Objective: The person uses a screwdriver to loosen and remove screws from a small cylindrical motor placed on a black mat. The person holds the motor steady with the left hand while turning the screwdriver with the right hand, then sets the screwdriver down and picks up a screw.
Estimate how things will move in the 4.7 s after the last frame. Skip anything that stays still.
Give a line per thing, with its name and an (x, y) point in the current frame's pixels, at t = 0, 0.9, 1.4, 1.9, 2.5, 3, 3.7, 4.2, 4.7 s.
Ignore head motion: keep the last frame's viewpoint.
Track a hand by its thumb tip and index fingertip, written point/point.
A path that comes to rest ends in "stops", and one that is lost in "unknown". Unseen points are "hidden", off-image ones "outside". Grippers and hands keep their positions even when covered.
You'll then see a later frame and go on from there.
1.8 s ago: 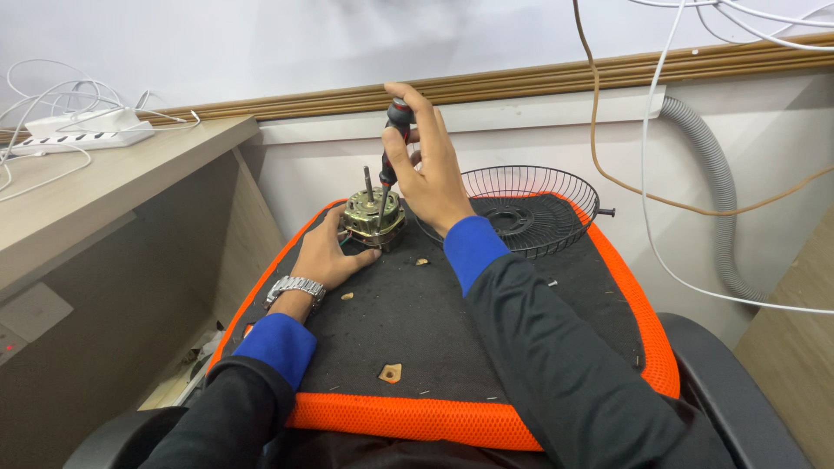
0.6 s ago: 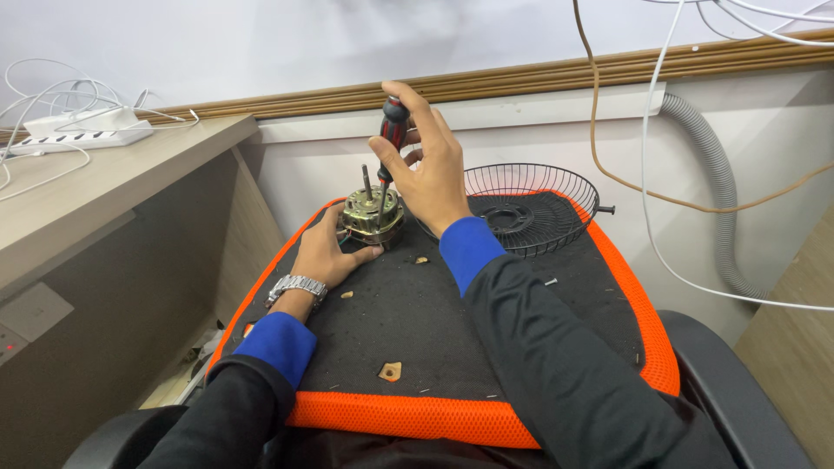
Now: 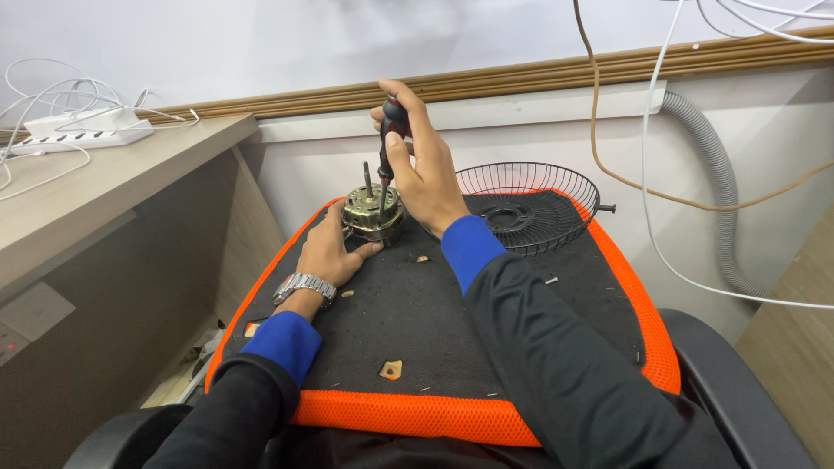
right hand: (387, 134)/(386, 80) (394, 128)/(401, 78) (377, 136)/(391, 87) (374, 149)/(393, 90) (383, 138)/(391, 78) (391, 132)/(397, 84) (394, 129)/(403, 82) (392, 133)/(401, 83) (371, 140)/(383, 86)

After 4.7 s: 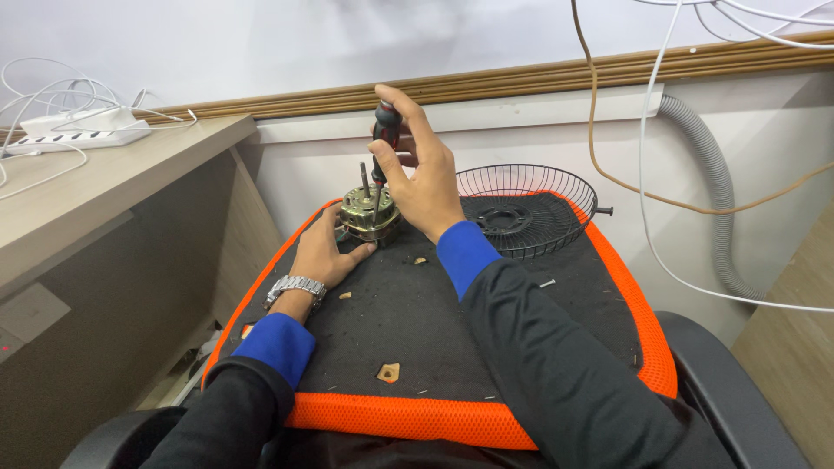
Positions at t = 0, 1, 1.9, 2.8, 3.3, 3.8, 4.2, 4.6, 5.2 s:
left hand: (373, 250)/(342, 205) (373, 249)/(342, 206) (373, 248)/(343, 207) (374, 249)/(343, 207) (372, 250)/(342, 208) (374, 250)/(340, 188) (370, 252)/(354, 192) stops
right hand: (368, 142)/(380, 89) (384, 136)/(398, 84) (391, 138)/(400, 83) (387, 148)/(395, 92) (379, 145)/(396, 97) (386, 137)/(406, 88) (393, 139)/(406, 92) (385, 139)/(400, 90) (389, 137)/(401, 82)

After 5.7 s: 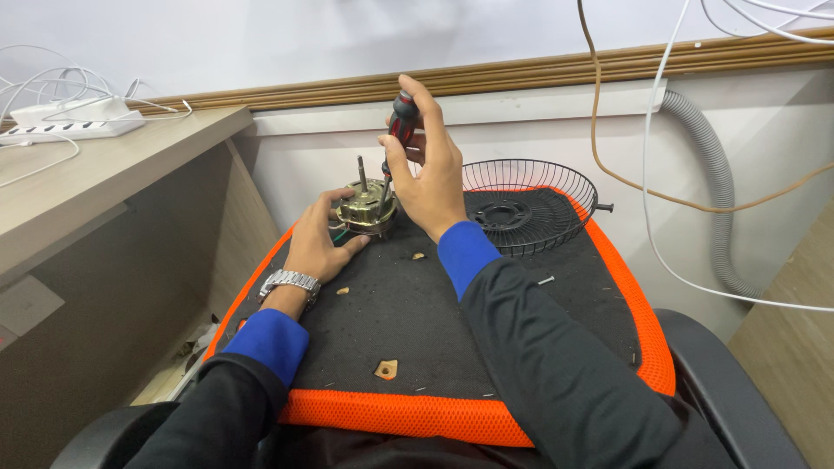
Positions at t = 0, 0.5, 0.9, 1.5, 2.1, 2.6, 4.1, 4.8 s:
right hand: (388, 140)/(404, 83) (373, 141)/(394, 88) (382, 139)/(408, 90) (403, 125)/(420, 74) (390, 129)/(412, 80) (401, 132)/(421, 90) (407, 131)/(422, 80) (416, 121)/(428, 76)

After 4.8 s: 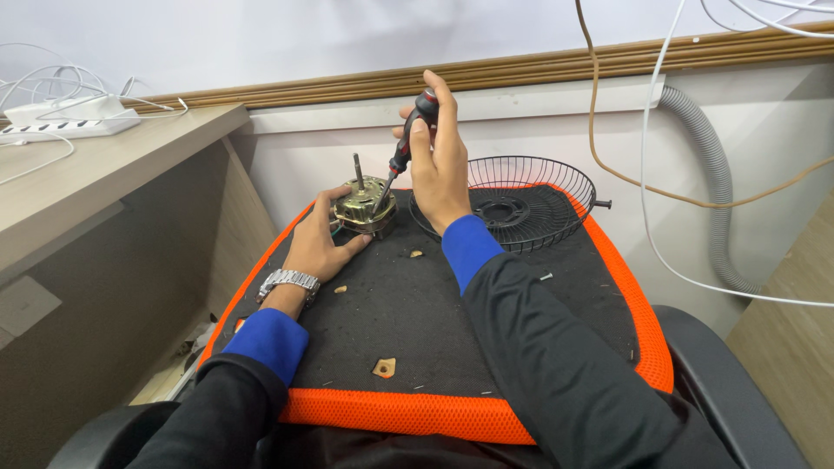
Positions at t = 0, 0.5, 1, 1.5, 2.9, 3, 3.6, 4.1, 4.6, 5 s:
right hand: (414, 117)/(426, 72) (394, 129)/(410, 82) (382, 133)/(402, 82) (396, 124)/(410, 75) (383, 126)/(397, 77) (384, 128)/(402, 83) (390, 124)/(399, 74) (382, 129)/(401, 80) (384, 128)/(402, 82) (394, 128)/(413, 85)

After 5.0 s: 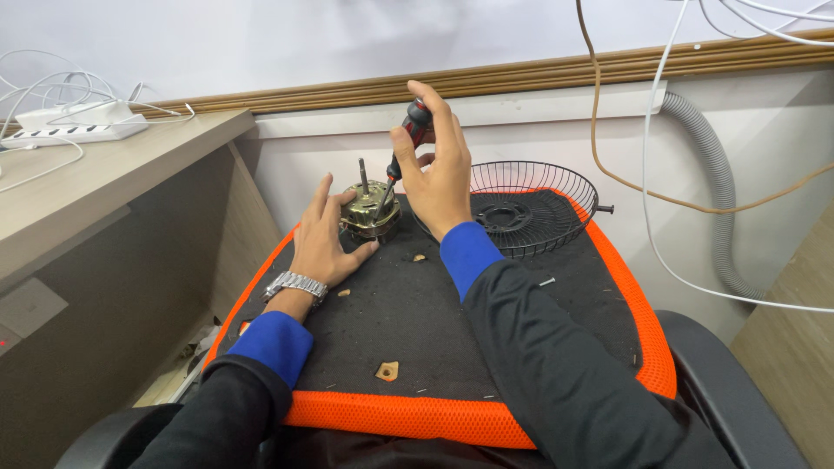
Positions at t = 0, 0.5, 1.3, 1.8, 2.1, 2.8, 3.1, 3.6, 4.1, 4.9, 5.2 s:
right hand: (397, 133)/(416, 92) (405, 132)/(417, 78) (397, 130)/(414, 77) (383, 141)/(403, 89) (400, 134)/(417, 81) (395, 135)/(412, 90) (384, 144)/(404, 93) (398, 134)/(415, 79) (386, 138)/(405, 86) (391, 140)/(414, 86) (399, 142)/(412, 81)

